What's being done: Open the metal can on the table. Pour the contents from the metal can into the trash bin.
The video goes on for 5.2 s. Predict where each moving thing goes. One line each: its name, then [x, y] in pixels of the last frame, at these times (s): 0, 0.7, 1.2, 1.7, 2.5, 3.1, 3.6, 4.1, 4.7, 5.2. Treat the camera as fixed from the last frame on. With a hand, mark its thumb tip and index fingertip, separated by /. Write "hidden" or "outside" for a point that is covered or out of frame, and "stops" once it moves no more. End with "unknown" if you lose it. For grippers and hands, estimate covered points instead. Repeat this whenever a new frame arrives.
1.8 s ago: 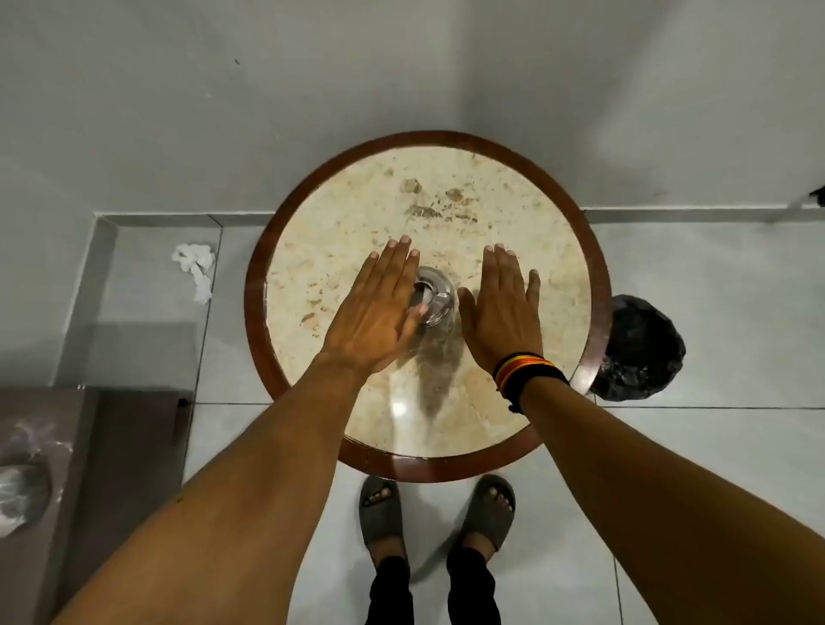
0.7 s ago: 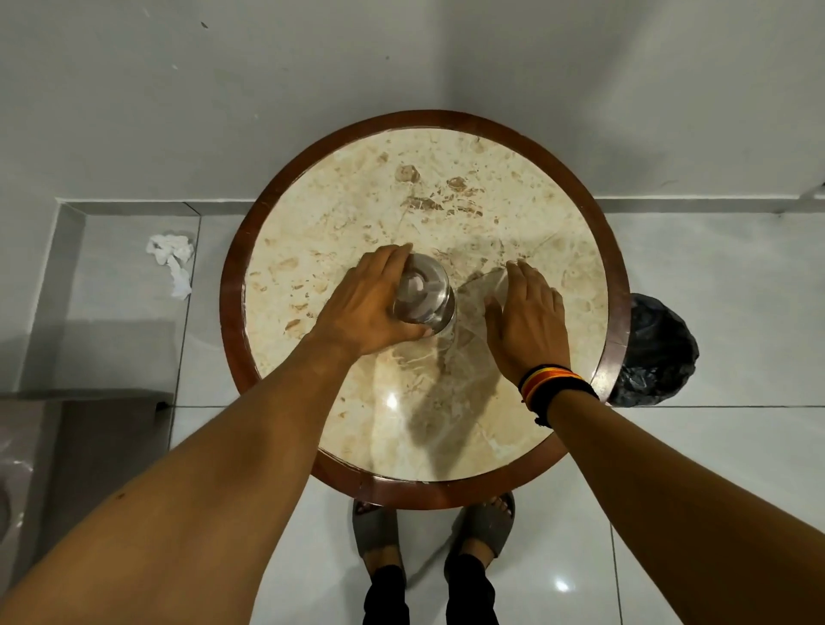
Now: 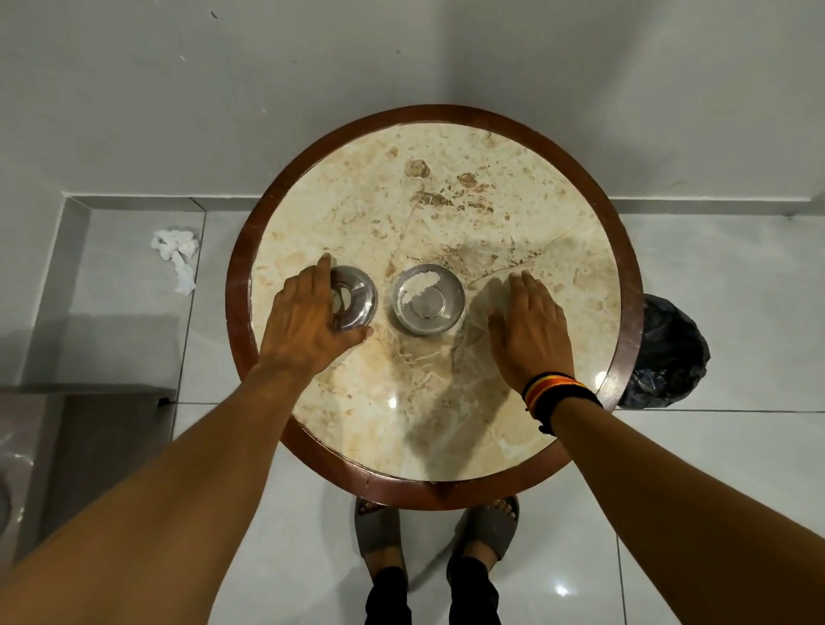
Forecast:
shallow round metal can: [428, 300] [428, 300] [434, 296] [515, 265] [724, 296] [697, 333] [668, 340] [683, 331] [656, 329] [652, 333]
left hand: [374, 333]/[324, 255] [396, 325]/[352, 258] [399, 316]/[362, 251] [451, 302]/[428, 246] [535, 310]/[526, 267] stops
right hand: [496, 310]/[520, 274] [464, 294]/[476, 285] [469, 296]/[472, 287] [548, 273]/[553, 263] [747, 310]/[750, 309] [716, 348]/[716, 362] [642, 369]/[648, 368] [634, 339]/[646, 337] [617, 334]/[627, 335] [616, 344]/[624, 344]

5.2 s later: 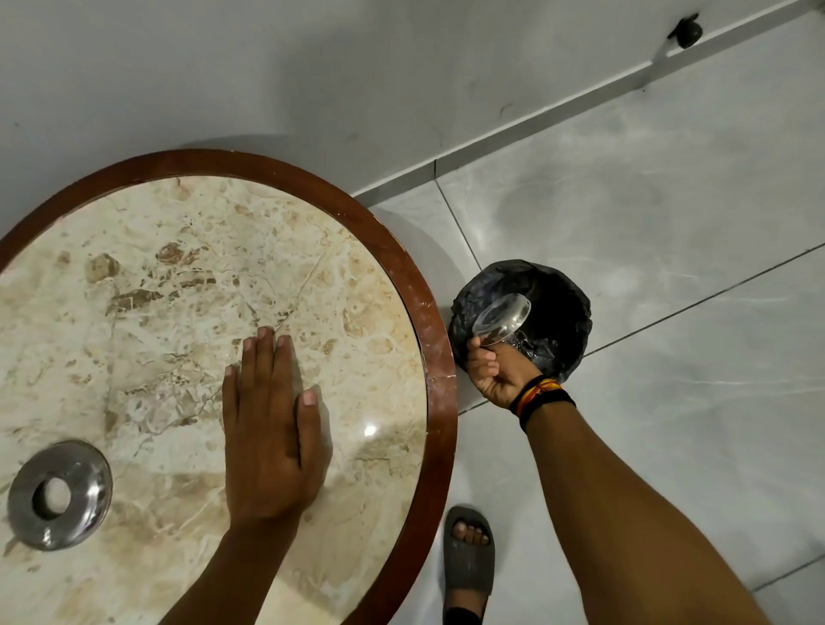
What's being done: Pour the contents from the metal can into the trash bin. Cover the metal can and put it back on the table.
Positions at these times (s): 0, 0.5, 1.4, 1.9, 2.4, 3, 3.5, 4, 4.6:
round metal lid with center hole: [59, 495] [59, 495] [59, 495] [59, 495] [59, 495] [53, 496] [82, 494] [92, 491] [121, 511]
shallow round metal can: [501, 318] [511, 272] [229, 341] [197, 392] [195, 399] stops
left hand: [302, 394]/[277, 340] [300, 395]/[275, 342] [149, 448]/[122, 390] [125, 456]/[98, 405] [85, 481]/[47, 426] [96, 523]/[3, 495] [128, 504]/[3, 483] [136, 497]/[38, 480] [159, 548]/[86, 472]
right hand: [477, 341]/[478, 344] [549, 283]/[543, 310] [290, 336]/[301, 367] [263, 381]/[267, 412] [231, 374]/[291, 397] [331, 357]/[358, 378] [344, 365]/[361, 392] [340, 367]/[358, 391] [306, 378]/[331, 406]

